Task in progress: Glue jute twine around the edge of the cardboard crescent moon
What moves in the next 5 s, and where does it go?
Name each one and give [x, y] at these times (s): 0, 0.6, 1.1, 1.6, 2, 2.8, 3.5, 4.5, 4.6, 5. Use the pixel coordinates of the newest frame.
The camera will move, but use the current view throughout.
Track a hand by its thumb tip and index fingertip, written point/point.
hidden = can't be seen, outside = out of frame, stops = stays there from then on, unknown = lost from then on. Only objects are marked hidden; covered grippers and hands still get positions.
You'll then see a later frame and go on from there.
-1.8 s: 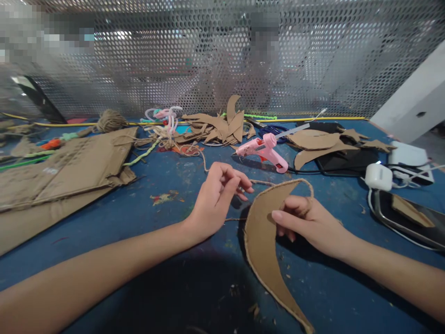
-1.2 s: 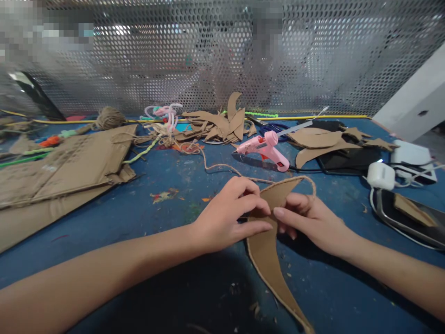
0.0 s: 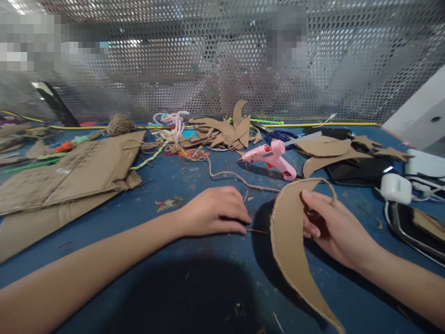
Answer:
cardboard crescent moon: [289, 247] [284, 244] [284, 244] [286, 246] [285, 245] [281, 246] [281, 247] [277, 257] [282, 274] [288, 318]
long jute twine strand: [259, 187] [259, 187] [259, 187] [259, 187] [259, 187] [259, 187] [259, 187] [259, 187] [259, 187] [273, 189]
short jute fibre scrap: [256, 231] [260, 231] [217, 166] stops
left hand: [246, 229]/[251, 222] [253, 236]/[256, 239] [211, 164]/[210, 167] [276, 271]/[287, 277] [274, 266]/[280, 274] [252, 205]/[240, 207] [186, 154]/[186, 149] [232, 185]/[240, 180] [269, 216]/[273, 212] [280, 252]/[275, 229]
right hand: [298, 192]/[310, 227] [295, 194]/[302, 226] [297, 196]/[303, 226] [295, 198]/[301, 226] [295, 199]/[299, 226] [296, 197]/[302, 226] [294, 197]/[302, 226] [288, 208]/[296, 235] [282, 221]/[297, 249] [288, 207]/[294, 216]

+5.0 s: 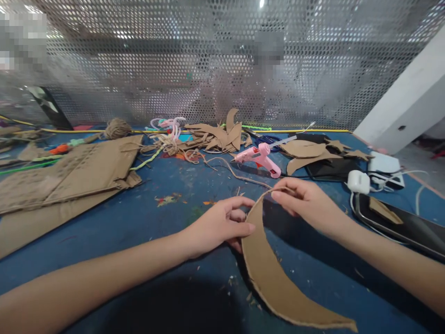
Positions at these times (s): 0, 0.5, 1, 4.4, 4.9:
cardboard crescent moon: [268, 276] [252, 278] [209, 260] [201, 247] [207, 240]
long jute twine strand: [259, 183] [263, 184] [262, 183] [276, 210] [276, 210]
left hand: [262, 228]/[260, 214] [262, 221]/[263, 225] [244, 212]/[242, 211] [228, 211]/[224, 202] [225, 205]/[225, 198]
right hand: [269, 194]/[275, 203] [276, 188]/[280, 197] [273, 192]/[279, 197] unknown

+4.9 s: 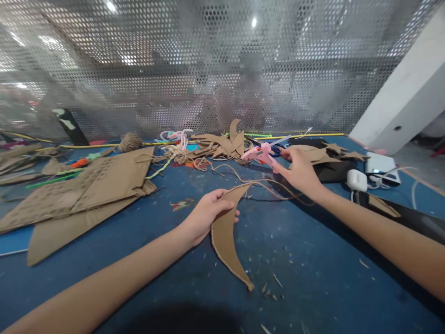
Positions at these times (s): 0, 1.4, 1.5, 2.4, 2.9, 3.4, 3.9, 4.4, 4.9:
cardboard crescent moon: [223, 237] [280, 218] [283, 215] [298, 230] [297, 233] [309, 264] [275, 272] [282, 284] [284, 278]
long jute twine strand: [278, 199] [284, 171] [286, 171] [297, 184] [296, 186] [251, 192] [246, 197] [249, 199] [274, 220]
left hand: [237, 205]/[236, 198] [282, 204]/[259, 200] [285, 203]/[262, 200] [293, 218]/[266, 213] [293, 207]/[287, 205] [284, 226]/[282, 222] [241, 321]/[249, 307] [257, 329]/[265, 300] [263, 323]/[264, 299]
right hand: [271, 166]/[277, 159] [284, 179]/[286, 178] [286, 178]/[287, 178] [297, 178]/[291, 177] [293, 180]/[293, 188] [276, 205]/[278, 211] [247, 239]/[241, 231] [249, 246]/[250, 245] [296, 200]/[302, 196]

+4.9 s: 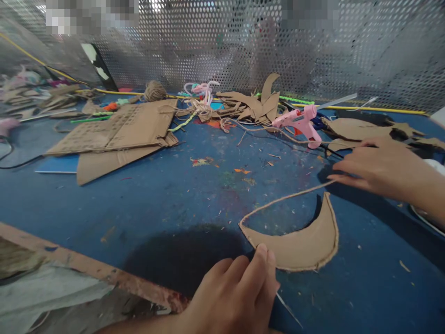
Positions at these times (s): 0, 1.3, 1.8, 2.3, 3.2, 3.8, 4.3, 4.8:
cardboard crescent moon: [300, 250] [293, 266] [298, 267] [298, 267] [298, 269] [300, 267] [304, 266] [306, 266]
long jute twine strand: [292, 195] [309, 188] [306, 193] [305, 195] [307, 198] [307, 198] [320, 197] [320, 198]
left hand: [270, 280]/[273, 261] [242, 241]/[244, 243] [240, 238]/[244, 243] [243, 239]/[247, 235] [241, 237]/[244, 239] [240, 236]/[243, 242] [242, 246]/[251, 224] [250, 242]/[254, 232]
right hand: [330, 178]/[337, 176] [255, 233]/[259, 236] [273, 269]/[265, 258] [272, 268]/[266, 264] [274, 274]/[269, 272] [273, 272]/[268, 273] [270, 270]/[263, 267] [271, 270]/[267, 271]

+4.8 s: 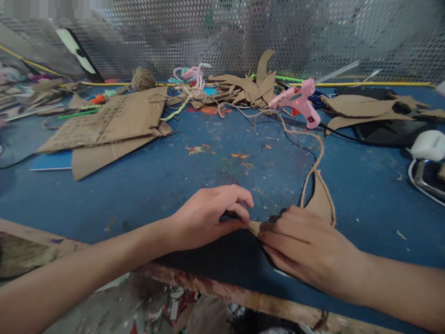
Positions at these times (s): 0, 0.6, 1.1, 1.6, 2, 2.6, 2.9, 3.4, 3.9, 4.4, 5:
cardboard crescent moon: [300, 239] [303, 241] [304, 241] [302, 239] [302, 237] [303, 238] [302, 239] [303, 239] [290, 182] [289, 167] [300, 217]
long jute twine strand: [311, 171] [312, 171] [314, 171] [312, 171] [312, 169] [313, 170] [313, 170] [315, 169] [327, 145] [327, 145] [307, 172]
left hand: [246, 222]/[249, 212] [253, 228]/[260, 219] [254, 231]/[257, 218] [249, 233]/[249, 226] [243, 218]/[237, 214] [245, 218]/[233, 205] [243, 217]/[236, 212] [244, 223]/[251, 222] [273, 153]/[272, 149] [279, 146]/[280, 148] [286, 155]/[286, 149]
right hand: [267, 246]/[264, 247] [267, 243]/[270, 251] [267, 243]/[271, 251] [267, 244]/[268, 249] [267, 242]/[263, 245] [267, 242]/[261, 243] [266, 244]/[258, 242] [267, 240]/[265, 242] [280, 195]/[283, 176] [281, 183]/[284, 158] [299, 166]/[307, 167]

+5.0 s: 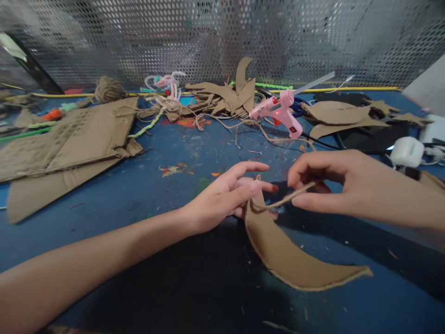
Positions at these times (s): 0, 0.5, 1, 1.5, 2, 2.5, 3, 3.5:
cardboard crescent moon: [292, 265] [286, 273] [250, 260] [246, 237] [250, 231] [242, 240] stops
long jute twine strand: [296, 193] [253, 167] [257, 170] stops
pink hot glue gun: [280, 111] [280, 111] [302, 93] [330, 71] [394, 45] [328, 211] [257, 199] [253, 197]
left hand: [270, 187]/[271, 171] [246, 214]/[244, 216] [208, 211]/[214, 200] [204, 207]/[207, 201] [210, 203]/[211, 186] [209, 207]/[206, 205] stops
right hand: [286, 196]/[295, 194] [263, 156]/[271, 155] unknown

